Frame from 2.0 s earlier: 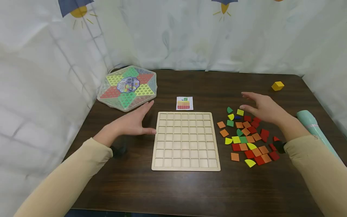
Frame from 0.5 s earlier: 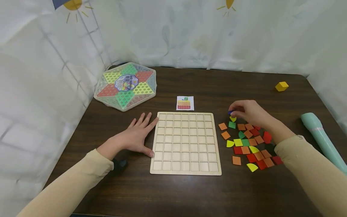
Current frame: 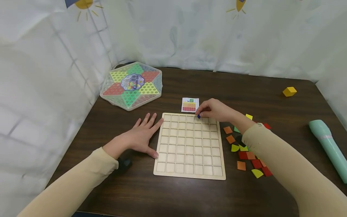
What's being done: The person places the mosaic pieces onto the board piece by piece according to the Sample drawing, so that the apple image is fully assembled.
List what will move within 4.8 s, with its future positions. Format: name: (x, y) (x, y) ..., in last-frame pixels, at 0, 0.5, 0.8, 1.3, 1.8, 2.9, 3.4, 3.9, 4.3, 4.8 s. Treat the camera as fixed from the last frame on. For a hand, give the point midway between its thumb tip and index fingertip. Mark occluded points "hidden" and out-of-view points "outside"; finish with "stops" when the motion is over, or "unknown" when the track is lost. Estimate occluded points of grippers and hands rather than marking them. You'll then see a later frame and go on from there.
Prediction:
small blue mosaic piece: (198, 116) (184, 119) (183, 120) (181, 127) stops
green quarter-circle mosaic piece: (237, 115) (237, 115) (237, 115) (237, 115) (237, 115) (237, 115) (237, 115) (236, 114) (222, 110) (191, 118)
right hand: (193, 116) (177, 115) (176, 116) (174, 125) (181, 130) (229, 109) (232, 114) (233, 115) (219, 112) (188, 121)

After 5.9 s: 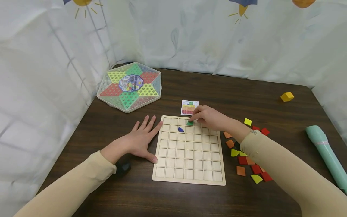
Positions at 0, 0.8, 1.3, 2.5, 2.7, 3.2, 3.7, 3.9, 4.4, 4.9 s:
green square mosaic piece: (237, 133) (237, 133) (237, 133) (227, 126) (213, 124) (198, 123) stops
right hand: (188, 123) (231, 124) (234, 136) (225, 128) (211, 127) (195, 125) (194, 125) (194, 125) (196, 125) (211, 124)

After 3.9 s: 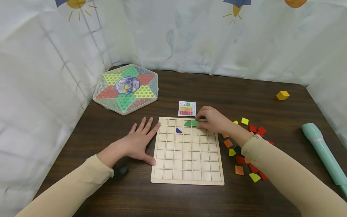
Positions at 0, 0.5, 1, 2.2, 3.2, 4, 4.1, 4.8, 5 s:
green quarter-circle mosaic piece: (244, 143) (244, 143) (244, 143) (243, 143) (241, 141) (239, 139) (239, 138) (209, 129) (204, 130)
right hand: (192, 125) (193, 125) (208, 124) (240, 144) (238, 144) (235, 142) (234, 141) (204, 131) (199, 132)

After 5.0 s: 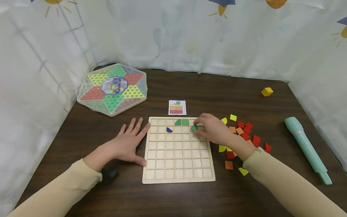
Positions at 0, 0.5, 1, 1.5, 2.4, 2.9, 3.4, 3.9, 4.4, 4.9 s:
green quarter-circle mosaic piece: (194, 128) (187, 128) stops
green square mosaic piece: (237, 146) (237, 146) (237, 146) (237, 146) (237, 146) (236, 146) (236, 146) (229, 137) (200, 130) (182, 128)
right hand: (189, 130) (181, 131) (182, 131) (184, 131) (228, 148) (234, 149) (234, 149) (228, 141) (198, 133) (179, 131)

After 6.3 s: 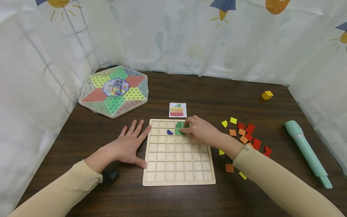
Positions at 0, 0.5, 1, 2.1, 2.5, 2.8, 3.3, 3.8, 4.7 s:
yellow quarter-circle mosaic piece: (224, 124) (224, 124) (224, 124) (224, 124) (225, 123) (223, 124) (222, 125) (222, 125) (198, 126)
right hand: (179, 134) (197, 131) (221, 138) (221, 138) (221, 127) (219, 126) (217, 128) (218, 127) (195, 128)

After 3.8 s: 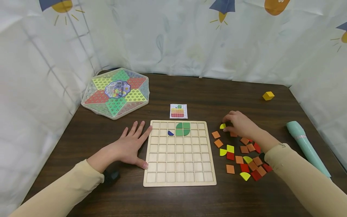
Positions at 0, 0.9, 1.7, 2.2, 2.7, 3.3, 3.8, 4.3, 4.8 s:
yellow quarter-circle mosaic piece: (223, 126) (199, 126) (155, 138) stops
right hand: (219, 127) (195, 129) (151, 140) (149, 142) (149, 142) (152, 142) (179, 136) (218, 141) (227, 151)

